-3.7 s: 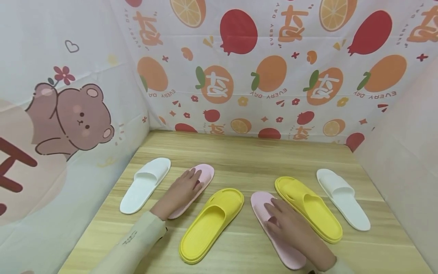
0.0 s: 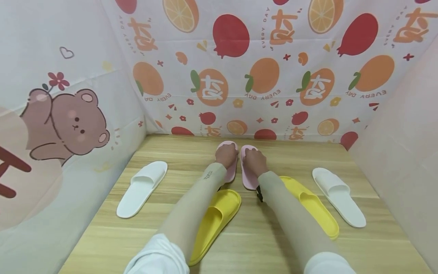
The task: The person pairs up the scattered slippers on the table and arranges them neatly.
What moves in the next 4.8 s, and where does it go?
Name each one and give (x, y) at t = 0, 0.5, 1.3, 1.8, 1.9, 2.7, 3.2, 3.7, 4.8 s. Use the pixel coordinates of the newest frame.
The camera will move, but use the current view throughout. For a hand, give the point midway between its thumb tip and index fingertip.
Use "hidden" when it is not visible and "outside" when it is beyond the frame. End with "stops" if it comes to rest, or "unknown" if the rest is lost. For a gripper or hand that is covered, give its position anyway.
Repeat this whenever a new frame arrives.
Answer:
pink slipper: (251, 167) (250, 162) (249, 157) stops
left hand: (224, 151) (226, 149) (227, 148) (224, 143) (224, 144) (223, 146) (225, 156) (226, 172) (219, 202)
right hand: (234, 157) (232, 152) (233, 149) (232, 145) (233, 144) (242, 145) (254, 153) (271, 171) (284, 195)

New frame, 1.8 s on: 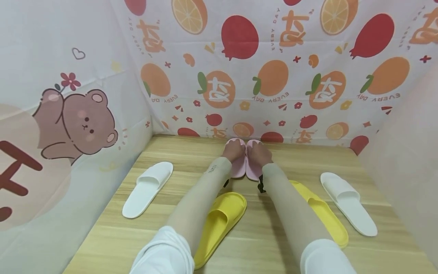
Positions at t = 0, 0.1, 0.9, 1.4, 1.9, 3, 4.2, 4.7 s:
yellow slipper: (318, 212) (318, 212) (318, 212) (318, 212) (318, 212) (315, 213) (303, 227) (286, 232)
left hand: (230, 145) (230, 146) (229, 148) (232, 158) (232, 175) (225, 206) (223, 213) (223, 211)
right hand: (238, 147) (239, 146) (249, 148) (260, 156) (279, 175) (291, 200) (281, 211) (267, 215)

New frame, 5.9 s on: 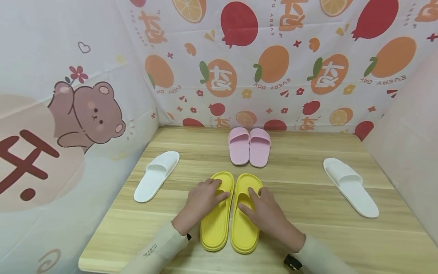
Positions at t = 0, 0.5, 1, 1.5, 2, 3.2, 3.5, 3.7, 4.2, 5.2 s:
yellow slipper: (217, 211) (210, 210) (203, 206) (198, 200) (195, 193) (192, 181) (191, 178) (191, 175) (193, 170) (194, 160)
yellow slipper: (246, 212) (237, 211) (229, 205) (225, 199) (221, 192) (216, 180) (214, 177) (214, 174) (214, 172) (213, 161)
left hand: (214, 190) (206, 191) (198, 186) (195, 180) (191, 173) (187, 163) (186, 161) (186, 157) (186, 154) (187, 145)
right hand: (233, 198) (224, 197) (212, 196) (207, 189) (203, 180) (196, 166) (196, 163) (196, 160) (196, 158) (197, 149)

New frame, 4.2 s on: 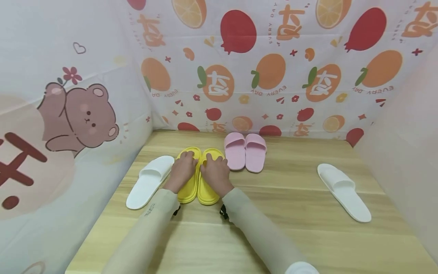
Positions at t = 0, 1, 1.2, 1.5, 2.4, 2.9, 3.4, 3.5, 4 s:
yellow slipper: (189, 175) (190, 165) (190, 163) (190, 161) (192, 155) stops
yellow slipper: (211, 177) (210, 166) (210, 164) (210, 163) (211, 155) (212, 153) stops
left hand: (182, 158) (184, 149) (184, 147) (184, 146) (185, 140) (185, 137) (186, 135) (187, 135) (184, 132)
right hand: (192, 163) (193, 154) (194, 152) (194, 151) (195, 143) (196, 140) (197, 137) stops

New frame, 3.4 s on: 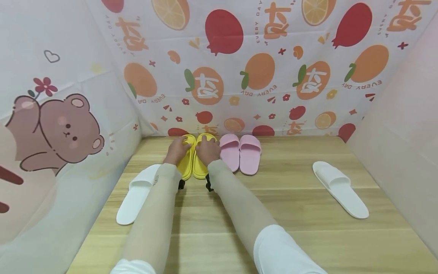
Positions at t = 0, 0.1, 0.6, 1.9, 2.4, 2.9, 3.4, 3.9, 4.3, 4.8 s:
white slipper: (139, 193) (139, 193) (139, 193) (139, 193) (139, 193) (142, 193) (143, 193) (142, 197) (142, 205) (146, 211)
white slipper: (340, 189) (340, 189) (340, 189) (340, 189) (340, 189) (338, 188) (337, 189) (337, 190) (337, 194) (333, 197)
left hand: (177, 141) (177, 140) (174, 137) (152, 163) (148, 168) (141, 174) (138, 177) (140, 181) (140, 188) (142, 196)
right hand: (188, 142) (188, 143) (189, 140) (252, 147) (288, 159) (313, 174) (317, 178) (316, 178) (316, 180) (312, 184)

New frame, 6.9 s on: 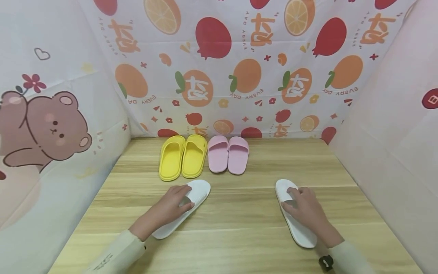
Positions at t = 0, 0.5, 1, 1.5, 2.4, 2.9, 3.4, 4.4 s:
white slipper: (182, 208) (199, 204) (215, 203) (230, 203) (253, 201) (257, 198) (260, 194) (261, 183)
white slipper: (296, 212) (293, 214) (292, 215) (291, 214) (287, 209) (287, 206) (287, 202) (286, 190)
left hand: (180, 197) (198, 195) (215, 194) (229, 194) (249, 187) (253, 184) (255, 181) (256, 170)
right hand: (274, 199) (272, 200) (271, 199) (270, 199) (268, 193) (268, 190) (268, 186) (267, 174)

